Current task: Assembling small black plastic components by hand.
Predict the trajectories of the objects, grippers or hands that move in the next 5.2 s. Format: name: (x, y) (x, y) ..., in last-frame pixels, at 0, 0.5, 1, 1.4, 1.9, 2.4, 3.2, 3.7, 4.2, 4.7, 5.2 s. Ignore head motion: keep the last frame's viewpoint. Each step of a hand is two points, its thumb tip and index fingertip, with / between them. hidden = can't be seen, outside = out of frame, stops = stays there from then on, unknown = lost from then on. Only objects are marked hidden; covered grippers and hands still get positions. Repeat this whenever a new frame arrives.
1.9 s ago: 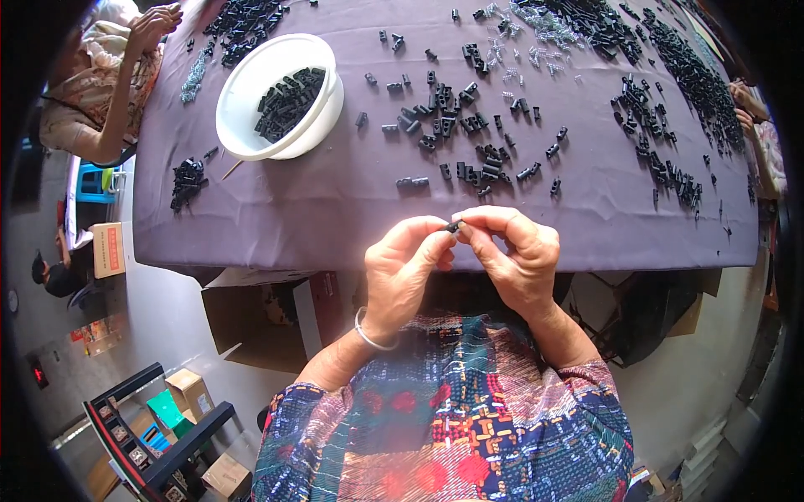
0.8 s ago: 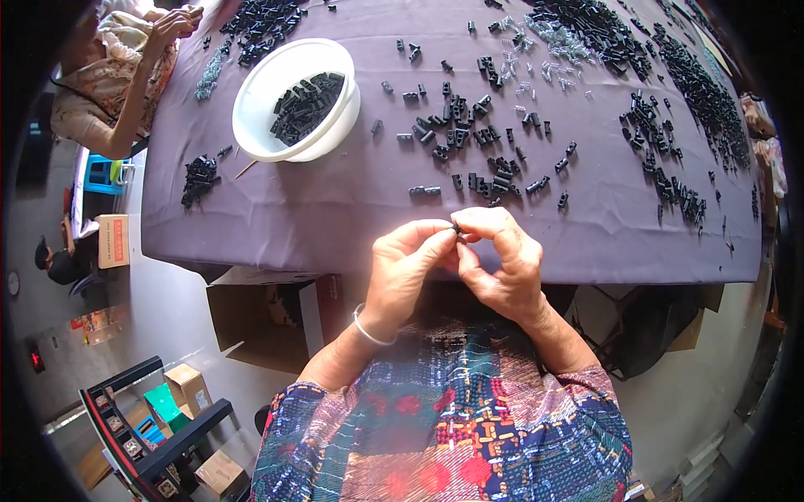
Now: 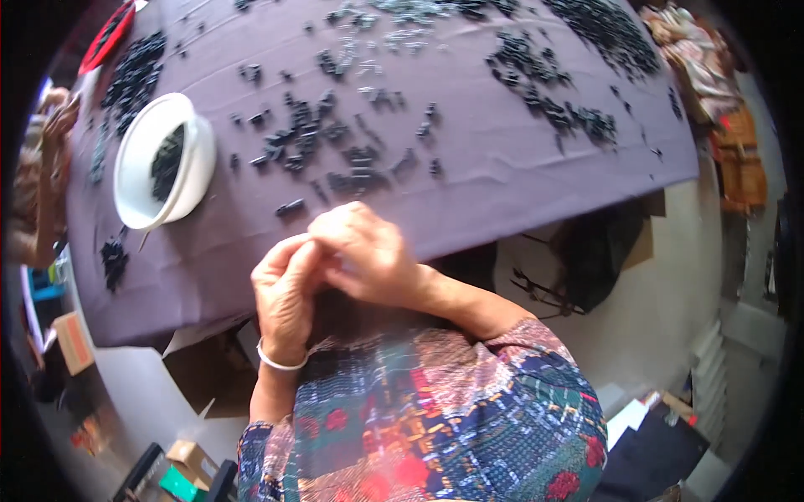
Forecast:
black plastic sleeve assembly: hidden hidden (341, 242) (348, 246) (299, 249) (309, 247) (326, 243) (327, 247) (329, 253) (332, 258) (341, 264)
left hand: (308, 245)/(318, 235) (324, 245)/(331, 240) (303, 243)/(324, 234) (311, 240)/(328, 241) (291, 260)/(291, 250) (287, 251)/(289, 237) (316, 261)/(320, 248) (317, 257)/(321, 250) (295, 246)/(319, 251) (316, 254)/(332, 260) (325, 258)/(339, 263)
right hand: (323, 262)/(317, 233) (337, 267)/(331, 224) (343, 249)/(349, 233) (352, 250)/(354, 235) (369, 235)/(356, 213) (374, 190)/(370, 183) (334, 270)/(319, 230) (333, 270)/(323, 232) (336, 266)/(330, 233) (332, 274)/(334, 248) (339, 273)/(342, 255)

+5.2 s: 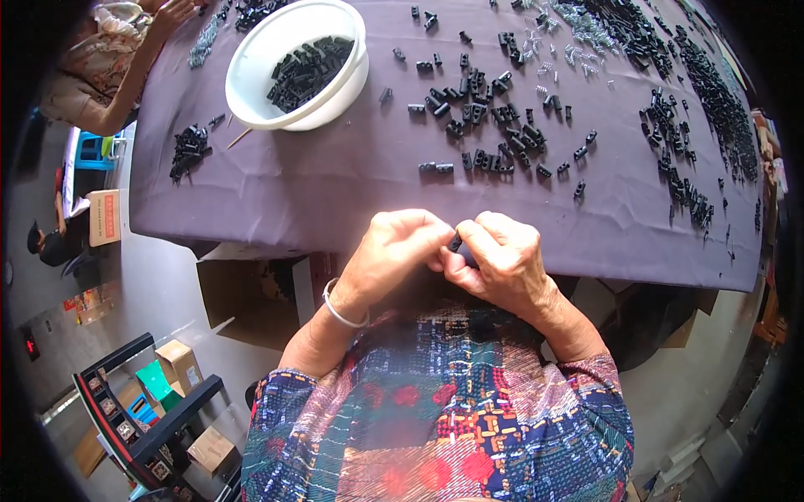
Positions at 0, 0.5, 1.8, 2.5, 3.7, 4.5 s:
black plastic sleeve assembly: (455, 242) (322, 150) hidden hidden hidden hidden
left hand: (444, 231)/(451, 240) (319, 160)/(312, 149) (420, 183)/(418, 156) (436, 199)/(436, 180) (452, 207)/(451, 196) (447, 207)/(446, 195)
right hand: (449, 250)/(461, 235) (524, 186)/(526, 177) (511, 191)/(516, 184) (514, 192)/(518, 188) (538, 99)/(543, 97) (590, 138)/(591, 126)

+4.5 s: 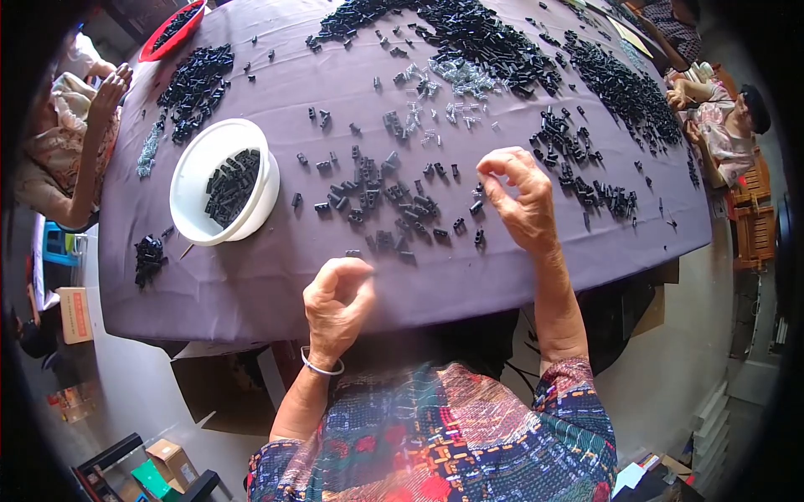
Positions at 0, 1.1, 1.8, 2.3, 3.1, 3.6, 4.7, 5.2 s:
black plastic sleeve: (350, 252) (350, 252) (350, 252) (350, 252) (350, 252) (350, 252) (351, 263) (361, 282)
small metal spring: hidden (442, 222) (403, 281) (395, 283) (393, 287) (428, 245) stops
left hand: (368, 281)/(364, 272) (358, 251)/(348, 237) (391, 285)/(396, 280) (387, 289)/(389, 286) (390, 292)/(384, 283) (388, 273)/(385, 271) (351, 272)/(344, 263) (359, 287)/(356, 273)
right hand: (483, 182)/(481, 171) (456, 224)/(456, 218) (409, 284)/(409, 276) (403, 291)/(401, 280) (399, 285)/(397, 283) (433, 252)/(436, 246) stops

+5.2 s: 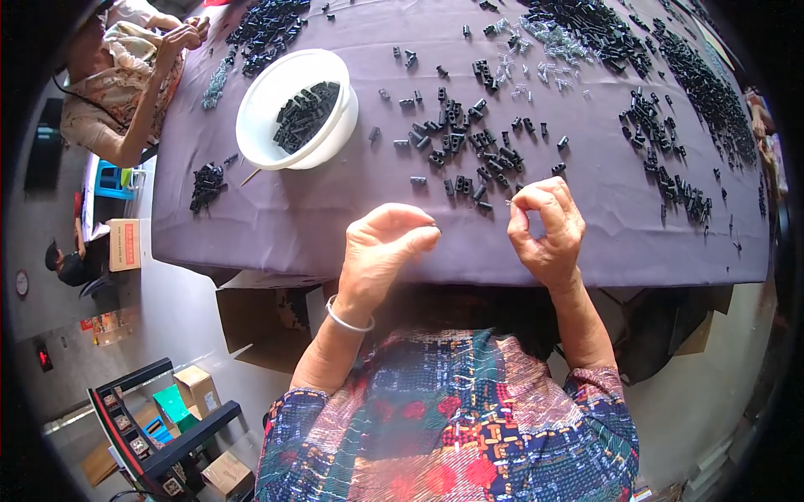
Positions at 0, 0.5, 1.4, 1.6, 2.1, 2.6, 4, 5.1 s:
black plastic sleeve: (435, 226) (453, 244) (458, 258) (455, 255) (446, 247) (451, 249) (456, 256) (458, 240)
black plastic plunger: (484, 206) (484, 206) (484, 206) (484, 206) (486, 207) (474, 235) (463, 254) hidden
small metal spring: (509, 202) (464, 244) hidden hidden hidden hidden hidden hidden
left hand: (430, 233)/(429, 217) (435, 244)/(440, 241) (442, 255)/(447, 254) (456, 285)/(462, 276) (436, 252)/(444, 250) (439, 253)/(447, 249) (457, 263)/(455, 252) (436, 239)/(450, 234)
right hand: (518, 208)/(520, 203) (475, 244)/(477, 239) (468, 269)/(464, 246) (471, 291)/(467, 277) (499, 214)/(499, 205) (481, 244)/(481, 229) (477, 258)/(474, 253) (461, 256)/(464, 222)

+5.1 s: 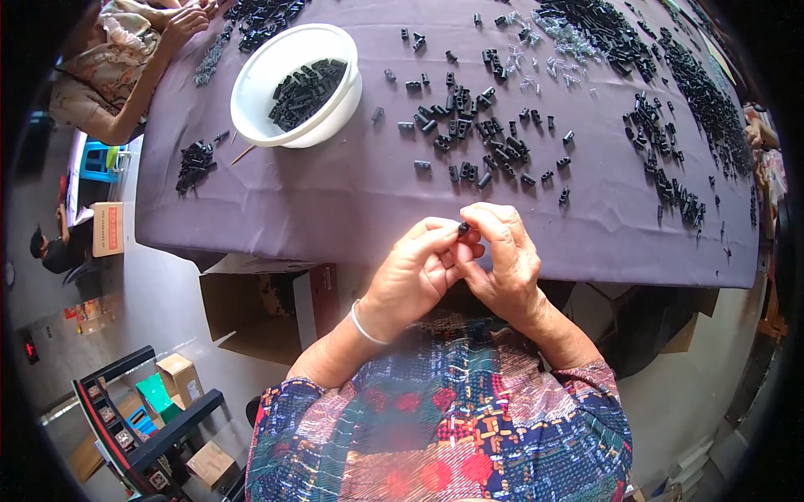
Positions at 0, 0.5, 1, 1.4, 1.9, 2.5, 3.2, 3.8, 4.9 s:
black plastic sleeve: (462, 228) (463, 224) (463, 229) (463, 234) (466, 241) (292, 106) hidden hidden hidden
black plastic sleeve: (422, 164) (422, 164) (422, 164) (422, 164) (422, 164) (422, 164) (422, 164) (422, 163) (449, 239)
small metal spring: hidden hidden hidden hidden hidden hidden hidden (479, 195) (459, 238)
left hand: (438, 227)/(453, 223) (453, 229)/(461, 229) (455, 233)/(461, 233) (434, 215)/(445, 221) (447, 233)/(456, 236) (291, 117)/(285, 105) (408, 187)/(405, 165) (421, 178)/(424, 161) (448, 248)/(444, 232)
right hand: (462, 246)/(469, 211) (458, 250)/(466, 211) (454, 254)/(468, 229) (463, 243)/(475, 228) (462, 244)/(477, 240) (496, 168)/(497, 161) (499, 157)/(497, 152) (488, 204)/(488, 191) (468, 244)/(464, 232)

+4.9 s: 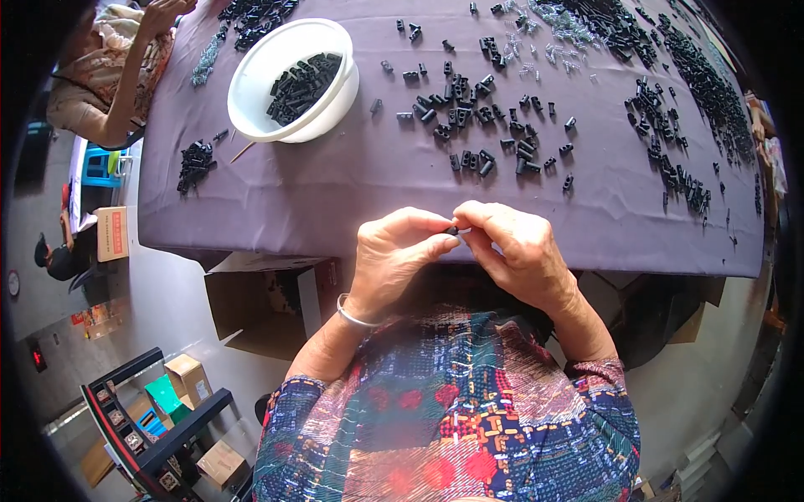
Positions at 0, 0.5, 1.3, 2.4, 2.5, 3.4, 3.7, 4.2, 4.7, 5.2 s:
black plastic sleeve: (452, 231) (450, 229) (446, 227) (449, 228) (447, 231) (459, 225) (464, 226) (465, 220) stops
left hand: (452, 241)/(447, 224) (449, 271)/(453, 259) (438, 234)/(442, 230) (445, 239)/(451, 232) (444, 241)/(450, 233) (452, 236)/(454, 225) (458, 237)/(459, 224) (460, 232)/(463, 220) (460, 228)/(463, 218) (453, 224)/(460, 216)
right hand: (472, 236)/(467, 224) (463, 267)/(458, 256) (494, 184)/(492, 175) (463, 146)/(449, 132) (471, 163)/(460, 150) (480, 226)/(484, 212) (476, 231)/(484, 218) (476, 226)/(483, 216) (472, 225)/(479, 215) (468, 239)/(472, 211)

